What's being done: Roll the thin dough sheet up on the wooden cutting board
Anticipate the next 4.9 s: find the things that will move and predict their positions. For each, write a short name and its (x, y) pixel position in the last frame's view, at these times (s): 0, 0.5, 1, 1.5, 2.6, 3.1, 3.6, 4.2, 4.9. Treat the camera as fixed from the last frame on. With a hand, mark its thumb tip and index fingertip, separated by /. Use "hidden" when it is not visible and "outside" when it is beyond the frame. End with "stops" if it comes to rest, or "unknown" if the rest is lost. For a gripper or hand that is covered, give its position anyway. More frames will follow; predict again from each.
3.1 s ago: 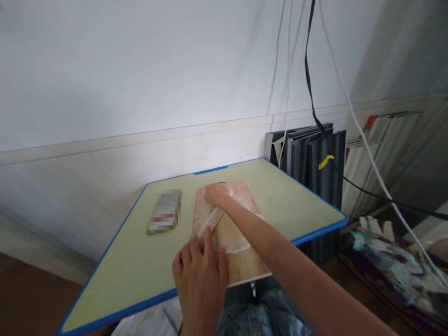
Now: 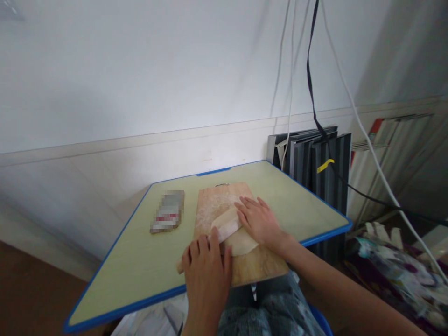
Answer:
wooden rolling pin: (226, 231) (221, 226) (217, 223) (221, 225) (227, 224) (227, 215) (226, 210) (228, 210) (229, 220)
left hand: (222, 246)/(215, 232) (224, 244)/(213, 228) (222, 243)/(211, 228) (220, 245)/(212, 231) (223, 232)/(214, 216) (219, 212)/(216, 205) unknown
right hand: (238, 211)/(234, 204) (223, 203)/(219, 195) (210, 201)/(210, 194) (224, 203)/(225, 203) (242, 212)/(242, 209) (239, 198)/(237, 199) (239, 193)/(239, 196) (240, 196)/(241, 200) (248, 220)/(246, 218)

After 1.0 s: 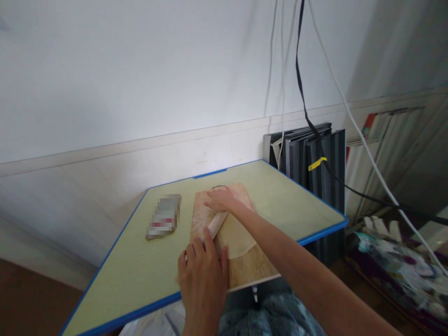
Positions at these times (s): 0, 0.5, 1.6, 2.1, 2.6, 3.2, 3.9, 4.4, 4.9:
wooden rolling pin: (214, 226) (217, 228) (223, 227) (224, 217) (223, 212) (225, 212) (226, 222) (253, 191) (251, 193)
left hand: (219, 247)/(207, 232) (217, 249)/(208, 235) (220, 236)/(211, 219) (216, 215)/(213, 207) unknown
right hand: (206, 204)/(207, 196) (220, 206)/(221, 205) (238, 214)/(239, 211) (235, 200)/(234, 201) (236, 195)/(236, 197) (237, 198)/(238, 201) (245, 222)/(242, 220) (272, 200)/(270, 200) (271, 197)/(269, 198)

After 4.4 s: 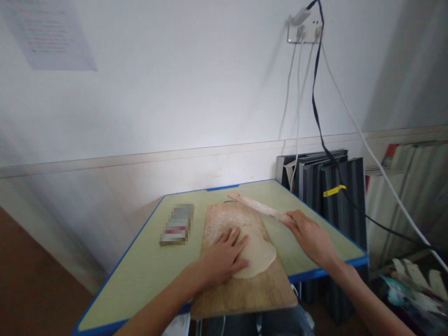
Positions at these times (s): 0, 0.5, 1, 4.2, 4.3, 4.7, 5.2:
wooden rolling pin: (266, 210) (264, 211) (252, 200) (240, 230) (241, 233) (242, 224) (238, 224)
thin dough sheet: (251, 253) (247, 261) (242, 247) (242, 236) stops
left hand: (249, 265)/(249, 238) (248, 231)/(244, 229) (225, 221)/(224, 222) (232, 249)/(232, 222) (234, 250)/(234, 226) (229, 232)/(225, 217) (223, 228)/(220, 222)
right hand: (286, 221)/(283, 221) (285, 218)/(282, 219) (275, 205)/(272, 204) unknown

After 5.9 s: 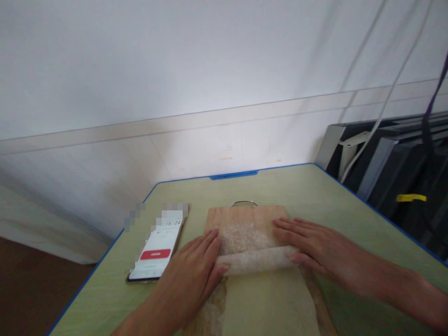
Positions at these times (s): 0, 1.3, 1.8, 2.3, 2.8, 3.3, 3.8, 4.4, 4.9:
left hand: (226, 264)/(224, 241) (231, 268)/(225, 241) (231, 265)/(227, 238) (232, 269)/(223, 241) (233, 273)/(225, 242) (232, 272)/(221, 242) (232, 269)/(222, 241) (229, 270)/(223, 243) (225, 270)/(223, 244)
right hand: (290, 258)/(273, 234) (288, 265)/(272, 236) (281, 253)/(270, 230) (283, 256)/(270, 232) (284, 257)/(271, 230) (285, 259)/(270, 229) (285, 255)/(270, 228) (286, 258)/(272, 235) (286, 260)/(270, 238)

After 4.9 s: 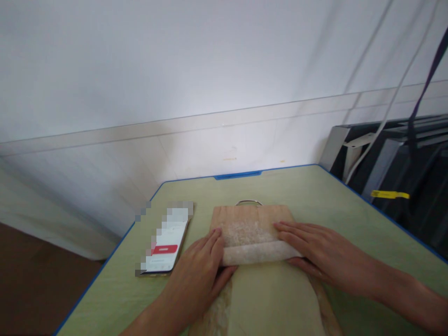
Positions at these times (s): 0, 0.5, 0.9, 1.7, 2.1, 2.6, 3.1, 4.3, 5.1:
wooden rolling pin: (258, 253) (257, 251) (258, 251) (258, 253) (257, 247) (257, 247) (256, 245) (257, 243) (259, 250)
left hand: (230, 265)/(228, 240) (229, 266)/(228, 243) (229, 265)/(228, 244) (230, 267)/(227, 247) (234, 262)/(228, 234) (233, 260)/(228, 233) (233, 257)/(229, 232) (229, 244)/(228, 227) (234, 261)/(229, 237)
right hand: (290, 257)/(274, 235) (289, 256)/(273, 235) (288, 255)/(274, 236) (289, 258)/(275, 237) (286, 250)/(273, 227) (284, 247)/(272, 225) (283, 244)/(271, 224) (282, 236)/(270, 223) (291, 255)/(278, 234)

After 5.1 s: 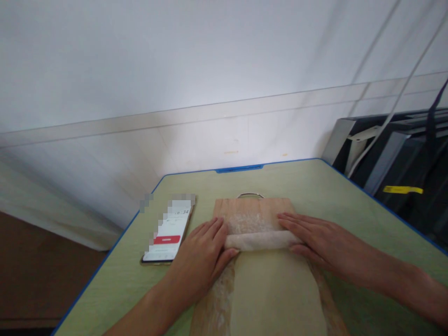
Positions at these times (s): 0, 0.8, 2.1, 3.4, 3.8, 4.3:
wooden rolling pin: (260, 241) (259, 248) stops
left hand: (236, 251)/(230, 228) (240, 258)/(227, 234) (238, 260)/(230, 236) (234, 258)/(233, 231) stops
right hand: (292, 246)/(279, 226) (289, 249)/(273, 223) (285, 253)/(272, 224) (292, 256)/(274, 224) (287, 246)/(272, 220) (291, 254)/(273, 228)

